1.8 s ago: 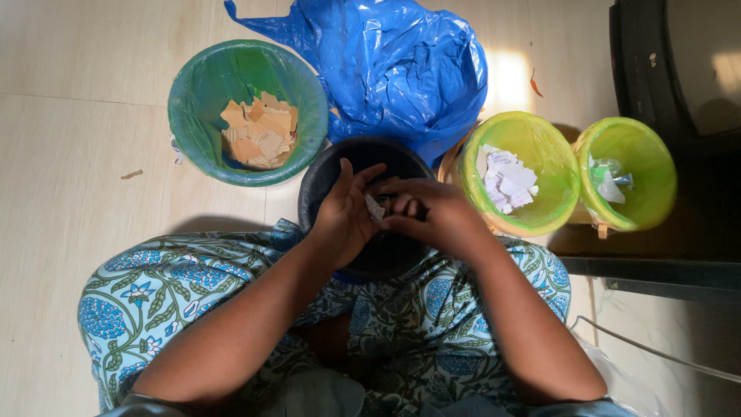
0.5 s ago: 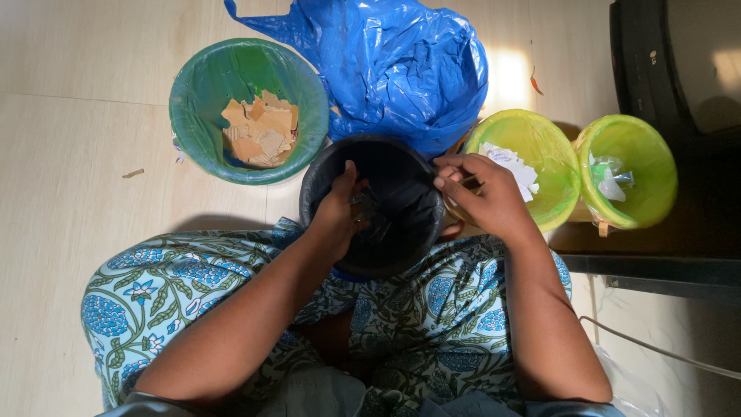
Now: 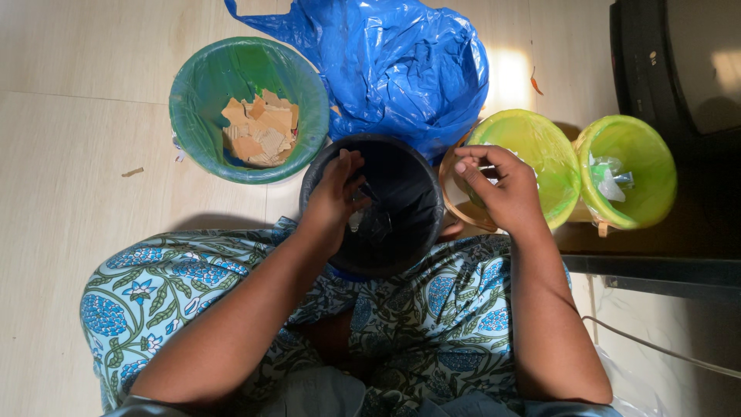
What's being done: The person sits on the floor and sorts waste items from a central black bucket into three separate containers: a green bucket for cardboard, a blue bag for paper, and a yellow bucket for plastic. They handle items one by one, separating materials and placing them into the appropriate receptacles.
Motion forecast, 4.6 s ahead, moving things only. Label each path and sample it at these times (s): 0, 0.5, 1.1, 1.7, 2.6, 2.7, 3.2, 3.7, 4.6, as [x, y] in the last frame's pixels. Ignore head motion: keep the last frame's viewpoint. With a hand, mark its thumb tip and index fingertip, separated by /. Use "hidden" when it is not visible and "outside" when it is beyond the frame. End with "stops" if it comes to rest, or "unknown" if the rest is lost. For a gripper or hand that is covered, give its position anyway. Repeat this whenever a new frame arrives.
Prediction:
bunch of brown cardboard pieces: [261, 126] [261, 126] [261, 126] [261, 126] [287, 125] [286, 127] [265, 124] [245, 91] [431, 105]
left hand: [341, 155]/[356, 153] [247, 95]/[266, 78] [241, 98]/[240, 81] [240, 96]/[240, 82] [273, 166]/[293, 105] [273, 170]/[294, 112] [260, 134]/[260, 91] [238, 98]/[229, 64] [469, 41]/outside
right hand: [459, 167]/[458, 151] [414, 203]/[411, 184] [365, 227]/[348, 212] [361, 240]/[341, 195] [361, 242]/[341, 204] [360, 243]/[340, 200] [358, 236]/[341, 194] [356, 232]/[342, 192] [365, 243]/[344, 198]

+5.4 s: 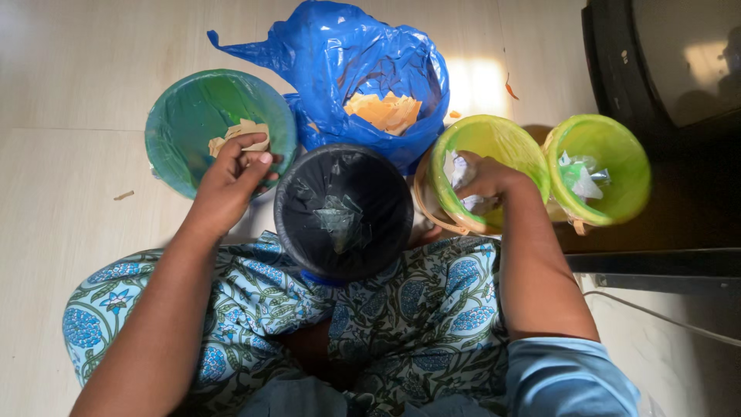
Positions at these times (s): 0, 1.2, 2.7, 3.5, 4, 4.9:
bunch of torn white paper: [462, 178] [459, 84] [381, 102] stops
bunch of green and white plastic wrappers: [581, 176] hidden hidden [669, 137] [514, 50] [414, 101]
left hand: [264, 159]/[265, 139] [259, 154]/[261, 133] [263, 161]/[260, 147] [256, 154]/[258, 145] [254, 151]/[258, 141] [244, 146]/[249, 136]
right hand: [457, 201]/[459, 154] [466, 71]/[463, 54] [561, 172]/[560, 174] [663, 150]/[657, 139] [521, 65]/[505, 41] [393, 128]/[403, 92]

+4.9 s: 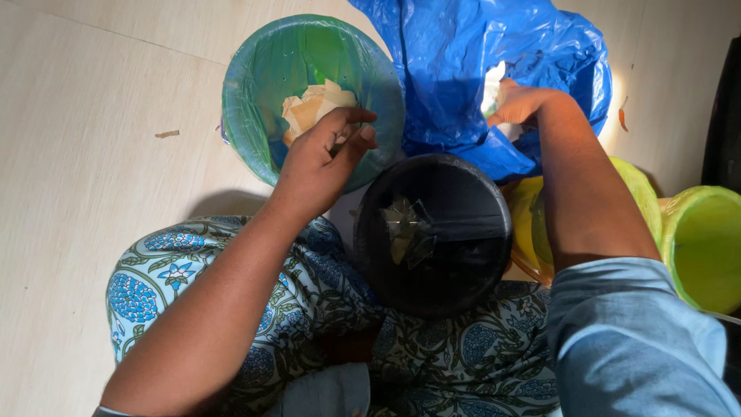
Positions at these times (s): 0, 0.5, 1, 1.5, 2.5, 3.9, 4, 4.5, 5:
bunch of green and white plastic wrappers: [537, 117] [479, 121] [526, 112] [562, 89] [495, 114] [492, 109] [485, 112] [508, 98] [508, 128]
left hand: [369, 134]/[371, 121] [364, 131]/[367, 120] [364, 122]/[373, 124] [362, 120]/[377, 125] [347, 109]/[374, 126] [345, 110]/[373, 127] [346, 108]/[376, 126] stops
right hand: [485, 130]/[504, 91] [473, 150]/[474, 132] [551, 119]/[555, 95] [573, 94]/[580, 91] [489, 157]/[486, 125] [492, 139]/[483, 84] [473, 159]/[465, 142] [498, 132]/[495, 125] [561, 126]/[545, 96]

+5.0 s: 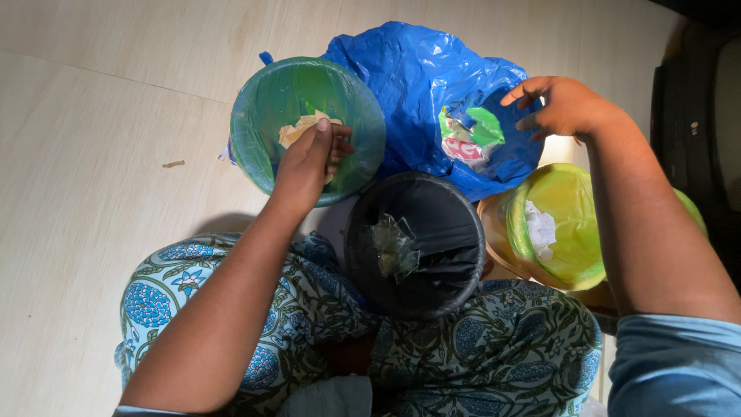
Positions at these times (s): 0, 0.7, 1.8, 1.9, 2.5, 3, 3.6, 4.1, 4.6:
bunch of torn white paper: [540, 228] [540, 228] [560, 227] [572, 224] [501, 102] [490, 135] stops
left hand: [322, 120]/[349, 135] [319, 118]/[344, 132] [322, 121]/[340, 134] [322, 121]/[340, 133] [323, 119]/[342, 131] [323, 122]/[344, 133] [313, 123]/[331, 135] [315, 122]/[334, 134] [317, 124]/[337, 135]
right hand: [519, 131]/[503, 106] [530, 136]/[519, 136] [550, 228]/[542, 207] [565, 224]/[560, 201] [495, 125]/[492, 82] [568, 143]/[580, 96] [592, 239]/[596, 213] [606, 256]/[607, 236] [712, 139]/[728, 118]

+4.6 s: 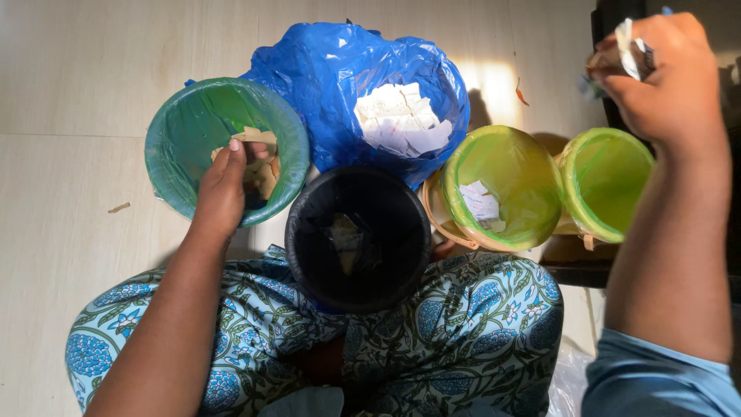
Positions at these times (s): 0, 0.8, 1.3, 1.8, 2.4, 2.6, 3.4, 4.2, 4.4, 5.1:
bunch of plastic scraps with black printed strip: [619, 58] [410, 110] stops
small pink, white and green wrapper: hidden hidden hidden hidden [595, 126] [472, 88] [394, 108] [394, 108] [394, 108] hidden
narrow white scrap: hidden hidden hidden hidden hidden hidden hidden [581, 149] [497, 78] [400, 95]
bunch of written white paper scraps: [479, 203] [479, 203] [479, 203] [479, 203] [479, 203] [479, 203] [479, 203] [479, 203] [479, 203] [461, 193]
left hand: [231, 142]/[262, 149] [235, 147]/[258, 154] [250, 154]/[265, 156] [247, 150]/[265, 154] [247, 151]/[269, 156] [247, 151]/[267, 155] [250, 150]/[270, 156] [256, 151]/[274, 159] stops
right hand: [612, 87]/[619, 65] [668, 133]/[655, 137] [569, 199]/[573, 200] [566, 198]/[570, 196] [603, 129]/[589, 125] [494, 96]/[477, 84] [537, 266]/[543, 258] [574, 203]/[587, 163] [500, 156]/[500, 105] [462, 221]/[451, 186]

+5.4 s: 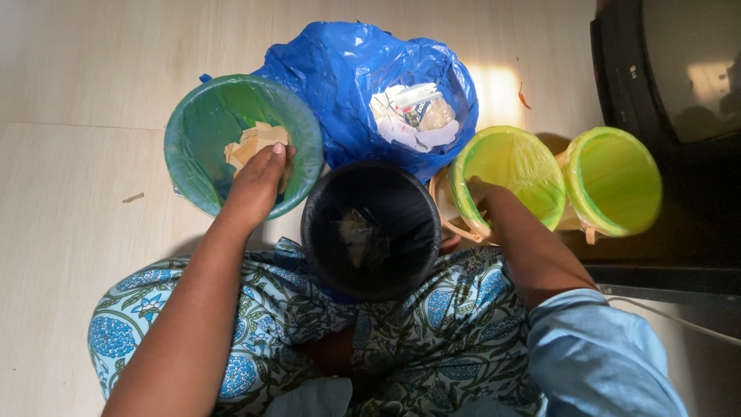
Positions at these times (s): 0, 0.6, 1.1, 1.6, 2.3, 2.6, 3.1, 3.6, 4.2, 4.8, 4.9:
bunch of written white paper scraps: [484, 192] [514, 190] [529, 130] [410, 107] stops
single white paper piece: hidden hidden hidden hidden hidden [483, 218] [520, 170] [414, 132] hidden hidden hidden
small bunch of brown cardboard pieces: [256, 146] [256, 146] [256, 146] [256, 146] [256, 146] [256, 146] [256, 146] [256, 146] [256, 146] [273, 154] [274, 149]
left hand: [279, 146]/[292, 154] [280, 142]/[295, 150] [283, 141]/[297, 150] [279, 141]/[294, 149] [274, 143]/[289, 154] [272, 144]/[289, 154] [282, 143]/[294, 152] [268, 139]/[287, 151] [270, 194]/[270, 127] [260, 172]/[276, 141] [254, 173]/[277, 141]
right hand: [465, 221]/[458, 199] [513, 194]/[514, 180] [526, 133]/[524, 114] [433, 124]/[446, 57] [463, 224]/[450, 203] [468, 209]/[460, 203] [520, 146]/[517, 139] [414, 125]/[413, 121] [401, 149]/[400, 142] [410, 134]/[412, 132] [416, 128]/[418, 125]

